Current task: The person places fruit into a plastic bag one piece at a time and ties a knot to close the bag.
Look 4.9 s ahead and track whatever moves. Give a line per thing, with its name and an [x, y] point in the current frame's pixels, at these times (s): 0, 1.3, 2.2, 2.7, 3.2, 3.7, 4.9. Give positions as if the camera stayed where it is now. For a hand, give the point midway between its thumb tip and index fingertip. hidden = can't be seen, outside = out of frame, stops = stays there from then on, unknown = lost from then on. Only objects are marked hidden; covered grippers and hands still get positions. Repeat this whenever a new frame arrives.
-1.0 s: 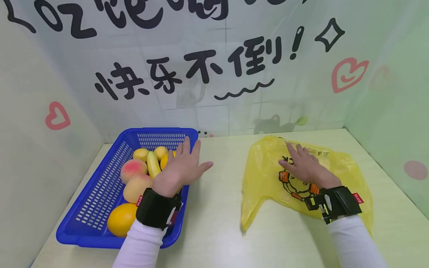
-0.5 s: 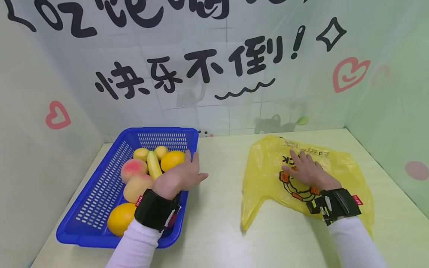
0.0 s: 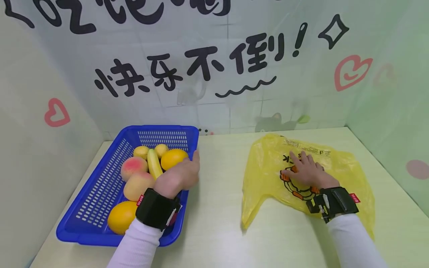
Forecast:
blue plastic basket: [135, 184] [142, 184] [150, 183] stops
yellow plastic bag: [306, 177] [306, 179] [302, 180] [300, 183] [298, 183] [298, 186] [295, 188]
left hand: [194, 162] [201, 163] [208, 164] stops
right hand: [281, 161] [280, 165] [278, 164] [282, 163] [279, 163] [279, 170] [279, 171]

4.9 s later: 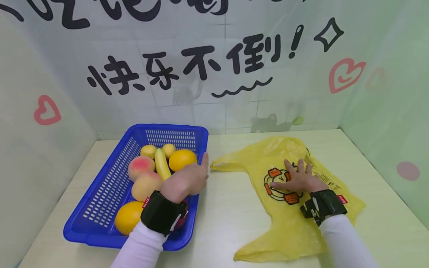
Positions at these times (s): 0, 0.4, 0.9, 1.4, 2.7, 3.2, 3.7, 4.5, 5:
yellow plastic bag: [290, 188] [290, 188] [289, 187] [289, 187] [291, 188] [291, 187] [290, 188] [285, 185] [277, 182]
left hand: [206, 165] [210, 171] [253, 210] [253, 197] [265, 199] [265, 197] [265, 195] [259, 197] [257, 195]

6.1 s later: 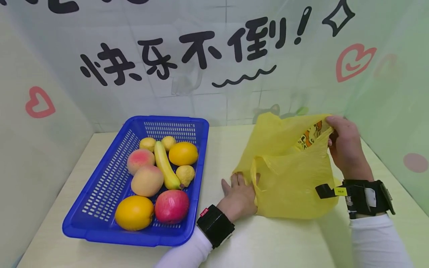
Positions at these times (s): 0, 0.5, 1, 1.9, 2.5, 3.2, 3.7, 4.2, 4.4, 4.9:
yellow plastic bag: [290, 170] [280, 175] [284, 173] [282, 173] stops
left hand: [253, 187] [261, 185] [267, 203] [217, 181] [148, 158] [154, 172] [155, 177] stops
right hand: [317, 122] [289, 137] [292, 136] [289, 135] [288, 136] stops

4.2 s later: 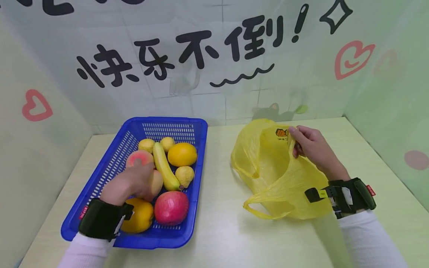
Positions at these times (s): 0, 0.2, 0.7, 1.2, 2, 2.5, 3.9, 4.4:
pale peach: [147, 183] [148, 184] [148, 183] [148, 168] [174, 148] [206, 147] [265, 165] [269, 177]
left hand: [152, 181] [153, 181] [153, 180] [153, 166] [176, 147] [206, 145] [262, 163] [268, 178]

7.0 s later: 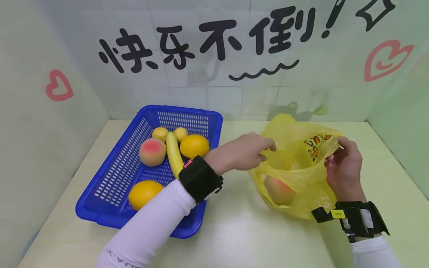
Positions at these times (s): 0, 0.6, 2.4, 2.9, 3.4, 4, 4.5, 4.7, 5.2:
orange: [194, 147] [194, 147] [196, 144] [201, 128] [238, 126] [273, 132] [294, 148] [303, 154] [310, 160]
left hand: [264, 154] [196, 133] [197, 143] [202, 127] [237, 125] [270, 131] [288, 147] [295, 152] [302, 158]
right hand: [328, 136] [338, 139] unknown

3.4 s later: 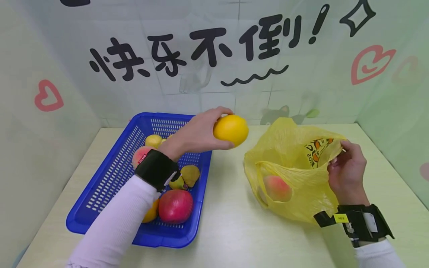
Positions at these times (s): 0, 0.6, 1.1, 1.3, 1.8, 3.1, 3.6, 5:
orange: [231, 130] [264, 135] [286, 151] [295, 157] [302, 162] [303, 166] [303, 168] [302, 170]
left hand: [230, 129] [262, 134] [281, 150] [288, 155] [295, 161] [298, 163] [296, 162] [295, 170]

